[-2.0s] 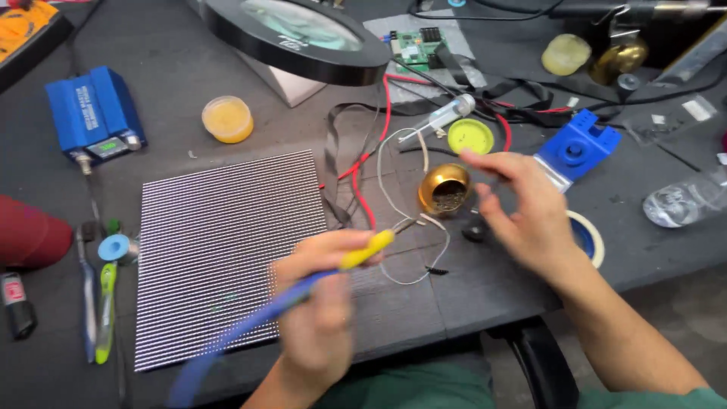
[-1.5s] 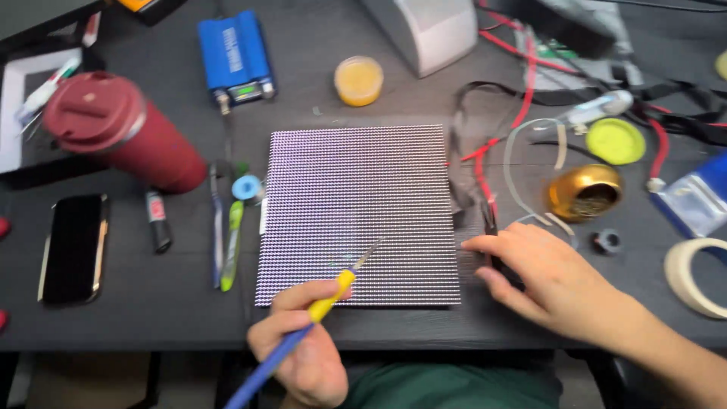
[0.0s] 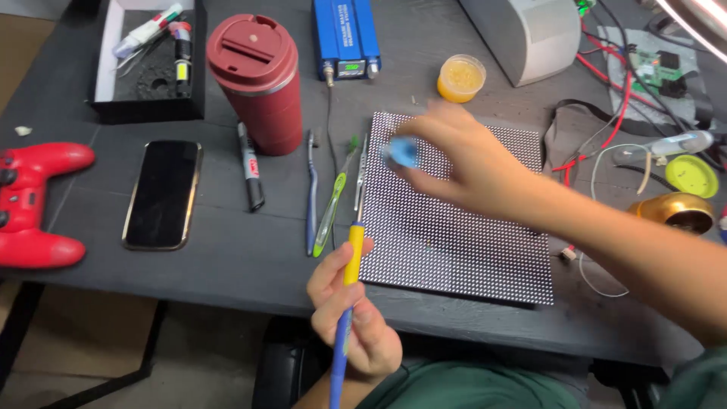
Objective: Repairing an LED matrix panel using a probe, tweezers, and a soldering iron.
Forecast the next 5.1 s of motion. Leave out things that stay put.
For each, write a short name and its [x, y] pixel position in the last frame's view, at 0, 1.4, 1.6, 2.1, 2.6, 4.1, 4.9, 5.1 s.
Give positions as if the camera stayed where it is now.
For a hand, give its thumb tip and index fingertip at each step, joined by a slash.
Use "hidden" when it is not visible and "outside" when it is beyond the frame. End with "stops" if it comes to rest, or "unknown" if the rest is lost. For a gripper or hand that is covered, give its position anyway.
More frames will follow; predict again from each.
yellow and blue soldering iron: [352, 270] [454, 271] [452, 271] [454, 272] [452, 273] [441, 278] stops
light blue spool of solder wire: [400, 152] [559, 295] [556, 293] [556, 295] [555, 296] [555, 300] stops
left hand: [360, 308]/[357, 293] [430, 273]/[432, 265] [429, 273]/[428, 268] [430, 272]/[429, 267] [429, 272]/[427, 269] [423, 277]/[414, 273] stops
right hand: [397, 172]/[393, 146] [534, 265]/[540, 250] [535, 263]/[539, 252] [536, 262]/[540, 255] stops

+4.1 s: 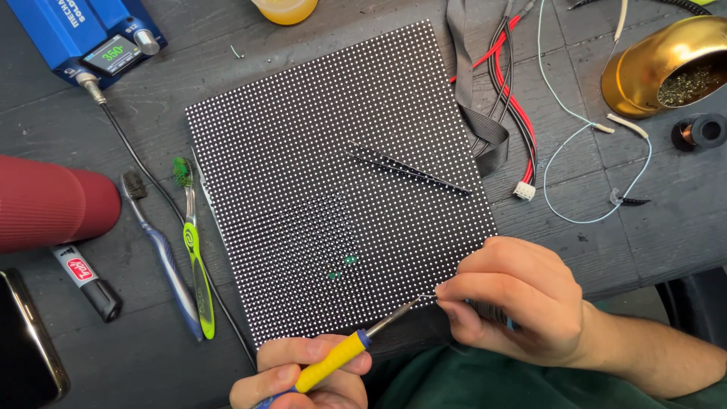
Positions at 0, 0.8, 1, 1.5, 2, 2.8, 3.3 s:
yellow and blue soldering iron: [323, 367] [324, 367] [324, 368] [323, 374] outside [288, 372] [310, 356]
black tweezers: [413, 173] [413, 173] [413, 173] [413, 173] [413, 173] [426, 164] [446, 190]
light blue spool of solder wire: [495, 314] [498, 314] [499, 313] [510, 293] [432, 117] [426, 101] [426, 101]
left hand: [279, 408]/[287, 373] outside/[287, 370] outside/[287, 375] outside/[286, 388] outside outside [316, 374]/[317, 371]
right hand: [445, 308]/[447, 286] [446, 308]/[449, 286] [447, 306]/[451, 286] [472, 310]/[486, 279] [407, 175]/[380, 116] [382, 215]/[386, 184] [385, 352]/[342, 230]

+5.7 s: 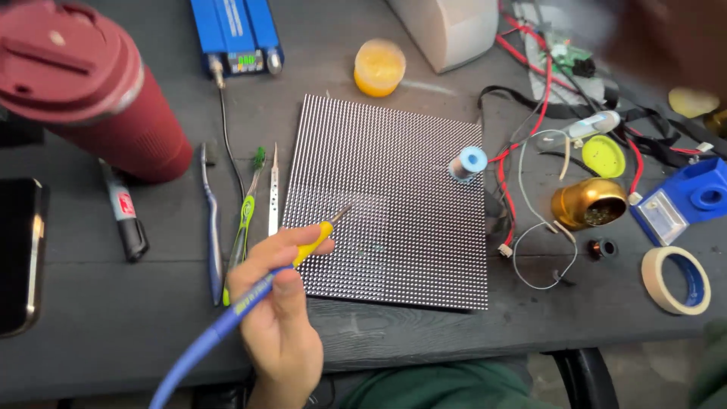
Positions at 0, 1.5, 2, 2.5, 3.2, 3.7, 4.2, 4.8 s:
yellow and blue soldering iron: [302, 253] hidden [373, 286] [374, 285] stops
right hand: [687, 38]/[669, 48] [396, 224]/[388, 219] stops

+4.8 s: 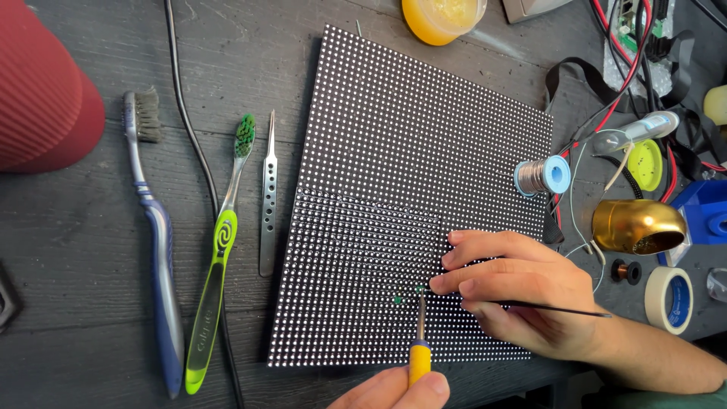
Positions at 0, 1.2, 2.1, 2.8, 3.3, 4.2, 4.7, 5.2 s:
yellow and blue soldering iron: [419, 366] [422, 365] [422, 364] [424, 364] [424, 364] [411, 387] outside outside
black tweezers: [526, 304] [532, 304] [532, 303] [533, 304] [532, 304] [573, 314] outside outside
left hand: [426, 395]/[437, 374] [427, 399]/[439, 376] [427, 401]/[438, 376] [432, 401]/[440, 378] [433, 403]/[440, 376] outside/[417, 404] outside outside
right hand: [477, 306]/[461, 293] [479, 308]/[467, 293] [480, 308]/[464, 294] [480, 308]/[467, 295] [480, 307]/[466, 294] [518, 329]/[510, 303] outside outside

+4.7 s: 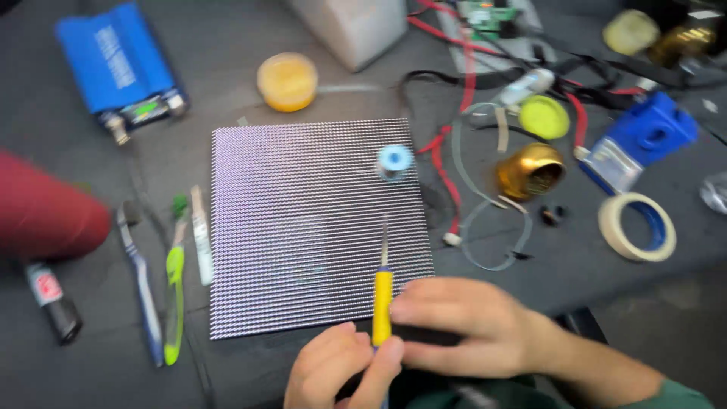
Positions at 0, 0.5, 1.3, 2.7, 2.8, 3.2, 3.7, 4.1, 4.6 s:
yellow and blue soldering iron: [382, 323] [531, 333] [377, 310] [581, 245] [506, 287] [354, 298] [359, 312] [354, 312] [345, 305]
black tweezers: [429, 336] [540, 394] [259, 211] [283, 235] [277, 235] [277, 241] [276, 243] stops
left hand: [392, 337]/[390, 345] [501, 379]/[538, 357] [270, 233]/[294, 234] [300, 250]/[307, 236] [293, 249]/[301, 238] [290, 246]/[291, 235] [288, 244]/[288, 234] stops
right hand: [412, 353]/[403, 307] [505, 395]/[500, 371] [406, 366]/[390, 346] [594, 298]/[584, 291] [505, 351]/[518, 347] [362, 334]/[375, 344] [348, 342]/[345, 347] [353, 331]/[349, 346] [340, 322]/[338, 340]

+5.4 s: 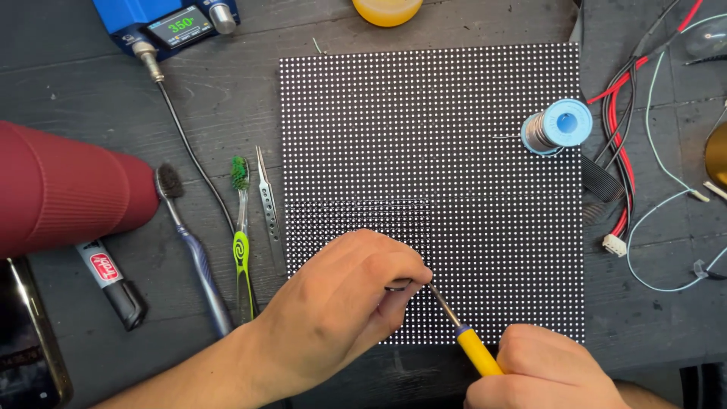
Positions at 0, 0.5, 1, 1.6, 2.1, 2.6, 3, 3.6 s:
right hand: [490, 404]/[474, 401] [483, 397]/[474, 402] [482, 396]/[470, 399] [479, 395]/[471, 402] stops

